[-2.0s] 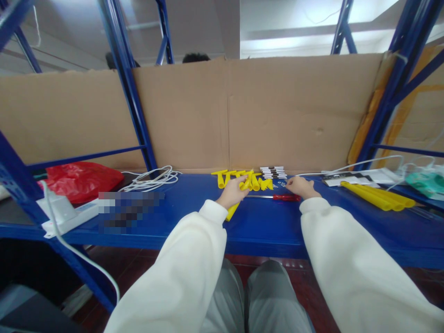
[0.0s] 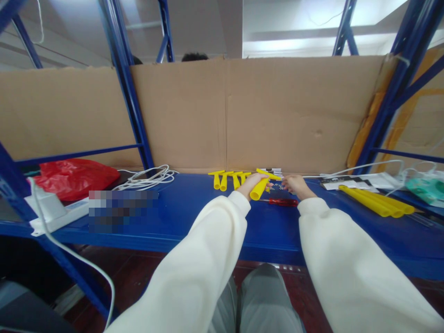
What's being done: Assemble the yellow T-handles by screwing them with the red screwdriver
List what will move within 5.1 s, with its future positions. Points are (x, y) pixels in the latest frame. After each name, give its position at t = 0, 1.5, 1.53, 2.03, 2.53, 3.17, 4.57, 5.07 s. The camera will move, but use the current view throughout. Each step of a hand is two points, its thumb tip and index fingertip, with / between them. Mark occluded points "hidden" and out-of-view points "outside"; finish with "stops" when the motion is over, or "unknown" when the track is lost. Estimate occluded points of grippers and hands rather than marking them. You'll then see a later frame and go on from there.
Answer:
yellow T-handle: (261, 186) (232, 189) (232, 189) (232, 189) (231, 189) (231, 189) stops
flat metal blade: hidden (261, 186) (261, 185) (261, 185) (290, 188) (290, 187) hidden hidden
left hand: (268, 176)/(271, 176) (240, 190)/(254, 186) (240, 191)/(254, 186) (239, 190)/(253, 186) (240, 189)/(252, 185) (240, 190)/(251, 185) (236, 187)/(246, 179) (237, 186)/(246, 179)
right hand: (281, 178)/(277, 180) (259, 192)/(259, 194) (260, 193)/(259, 194) (259, 192)/(259, 192) (286, 175)/(288, 178) (285, 182)/(295, 183) (271, 182)/(267, 181) (266, 187)/(267, 187)

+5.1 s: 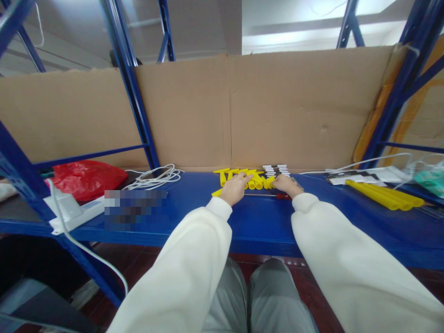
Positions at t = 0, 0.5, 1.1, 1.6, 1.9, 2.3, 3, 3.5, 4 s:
yellow T-handle: (234, 185) (234, 185) (243, 183) (253, 173) (222, 166) (218, 176) stops
left hand: (243, 183)/(252, 176) (242, 184)/(252, 176) (246, 188)/(255, 172) (246, 183)/(248, 166) (224, 176)/(217, 163) (222, 182)/(217, 175) (218, 183)/(215, 177) (220, 184)/(223, 179) (210, 178)/(205, 170)
right hand: (271, 184)/(272, 183) (273, 181)/(273, 182) (264, 178)/(263, 179) (278, 162)/(279, 167) (275, 169)/(276, 170) stops

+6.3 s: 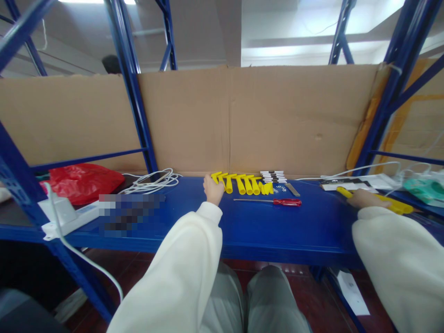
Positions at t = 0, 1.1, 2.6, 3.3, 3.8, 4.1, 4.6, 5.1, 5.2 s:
yellow T-handle: hidden (253, 183) (239, 175) (236, 178) (217, 173) (216, 175) (215, 175) (218, 174) (220, 177)
left hand: (219, 183)/(212, 172) (231, 183)/(232, 175) (241, 179)/(244, 173) (229, 164)/(238, 170) (219, 164)/(224, 170) (221, 167)/(222, 171) (235, 175)/(222, 169) (233, 175)/(223, 168) (230, 176)/(220, 168)

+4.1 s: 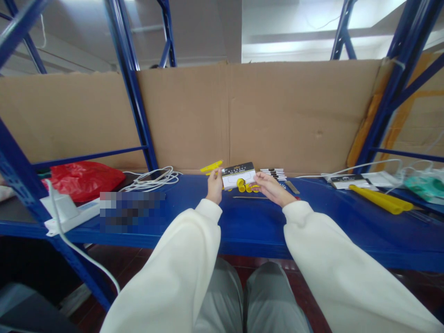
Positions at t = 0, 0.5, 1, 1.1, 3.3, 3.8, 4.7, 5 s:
yellow T-handle: (215, 172) (215, 172) (217, 171) (220, 174) (230, 185) (228, 190) (226, 193) (226, 194)
red-handled screwdriver: (268, 198) (268, 198) (268, 198) (268, 198) (268, 198) (268, 198) (279, 199) (278, 199)
black and white card sleeve: (239, 176) (239, 175) (242, 179) (245, 173) (269, 167) stops
left hand: (220, 165)/(221, 168) (235, 173)/(222, 167) (233, 173)/(223, 166) (230, 174)/(220, 165) (235, 178)/(233, 176) (235, 182)/(233, 182) (233, 183)/(231, 183) (233, 185)/(231, 184)
right hand: (249, 177)/(252, 178) (248, 179)/(252, 178) (250, 178)/(253, 177) (253, 175)/(256, 175) (285, 170)/(280, 164) (286, 185)/(280, 187) (278, 194)/(277, 198) (277, 201)/(275, 200)

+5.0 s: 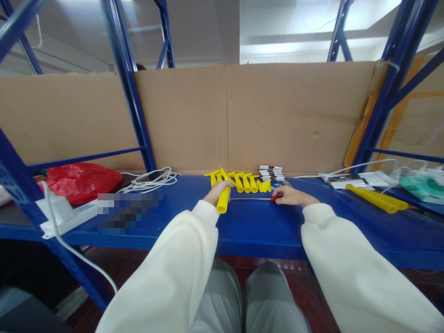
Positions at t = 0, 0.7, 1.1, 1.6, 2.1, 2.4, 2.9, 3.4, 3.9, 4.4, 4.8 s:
red-handled screwdriver: (275, 199) (280, 185) (280, 184) (280, 184) (277, 184) (276, 187) (276, 188) (277, 190) stops
right hand: (275, 201)/(273, 200) (281, 189)/(281, 186) (281, 188)/(281, 185) (281, 187)/(281, 184) (280, 187)/(277, 184) (279, 189)/(276, 187) (278, 187)/(275, 189) (277, 191)/(275, 189) (277, 194)/(276, 192) stops

